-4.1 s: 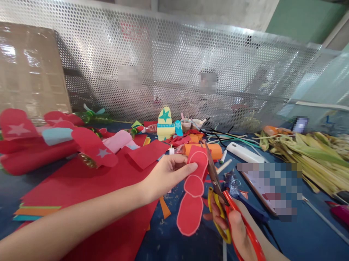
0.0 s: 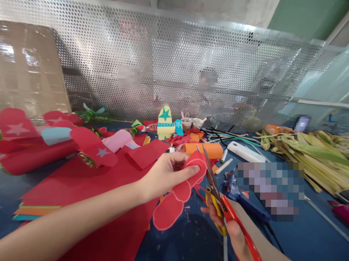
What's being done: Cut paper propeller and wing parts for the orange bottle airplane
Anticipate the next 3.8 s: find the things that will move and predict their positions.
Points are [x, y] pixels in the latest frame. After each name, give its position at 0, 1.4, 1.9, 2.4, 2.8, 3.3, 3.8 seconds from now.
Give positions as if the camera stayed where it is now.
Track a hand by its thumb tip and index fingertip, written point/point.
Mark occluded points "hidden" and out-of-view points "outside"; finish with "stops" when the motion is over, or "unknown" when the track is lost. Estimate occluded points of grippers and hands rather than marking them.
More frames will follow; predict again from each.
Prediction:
red paper propeller cutout: [182, 190] [171, 175] [200, 193] [177, 162] [180, 165] [184, 158] [172, 172]
left hand: [202, 170]/[199, 175] [193, 159]/[191, 158] [207, 187]/[203, 173] [189, 160]/[202, 186] [205, 173]/[199, 181] [200, 167]/[195, 176] [200, 173]/[200, 183]

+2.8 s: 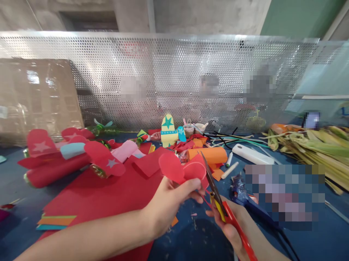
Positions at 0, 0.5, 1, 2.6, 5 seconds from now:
red paper propeller cutout: [182, 171] [186, 164] [176, 179] [177, 180] [175, 175]
left hand: [205, 177]/[201, 185] [202, 172]/[198, 182] [202, 178]/[203, 188] [208, 177]/[203, 194] [203, 178]/[202, 188]

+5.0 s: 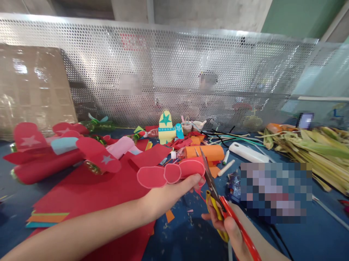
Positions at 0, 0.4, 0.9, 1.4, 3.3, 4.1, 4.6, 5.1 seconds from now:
red paper propeller cutout: [172, 173] [172, 167] [172, 170] [172, 160] [175, 157] [175, 161] [176, 159] [176, 158]
left hand: [200, 176]/[199, 186] [198, 173]/[194, 184] [200, 175]/[199, 185] [201, 173]/[195, 177] [204, 172]/[199, 182] [204, 176]/[203, 182] [203, 178]/[200, 186] [204, 177]/[201, 186]
right hand: [210, 216]/[205, 218] [224, 217]/[210, 220] [228, 215]/[215, 221] [223, 214]/[215, 221] [203, 211]/[198, 210] [201, 216]/[196, 211] [214, 222]/[207, 221] [222, 219]/[211, 223]

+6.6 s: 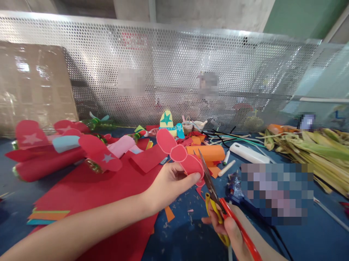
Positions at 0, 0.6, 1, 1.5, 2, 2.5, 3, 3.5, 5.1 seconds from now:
red paper propeller cutout: [178, 154] [179, 151] [181, 148] [180, 149] [180, 149] [181, 147] [181, 148] [180, 148] [190, 159]
left hand: [205, 174]/[203, 181] [205, 173]/[201, 180] [202, 169]/[198, 178] [199, 164]/[194, 176] [199, 164]/[191, 178] [198, 164]/[197, 172] [199, 164]/[198, 171] [197, 162]/[197, 170] [203, 174]/[199, 190]

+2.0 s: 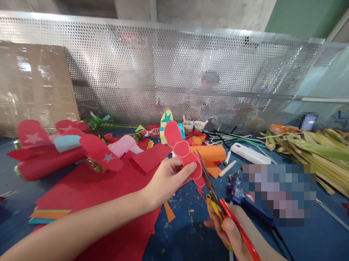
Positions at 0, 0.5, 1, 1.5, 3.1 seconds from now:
red paper propeller cutout: [181, 149] [182, 147] [182, 148] [181, 148] [191, 159]
left hand: [200, 164]/[192, 178] [199, 164]/[198, 172] [200, 164]/[199, 171] [198, 162]/[198, 170] [204, 175]/[200, 190]

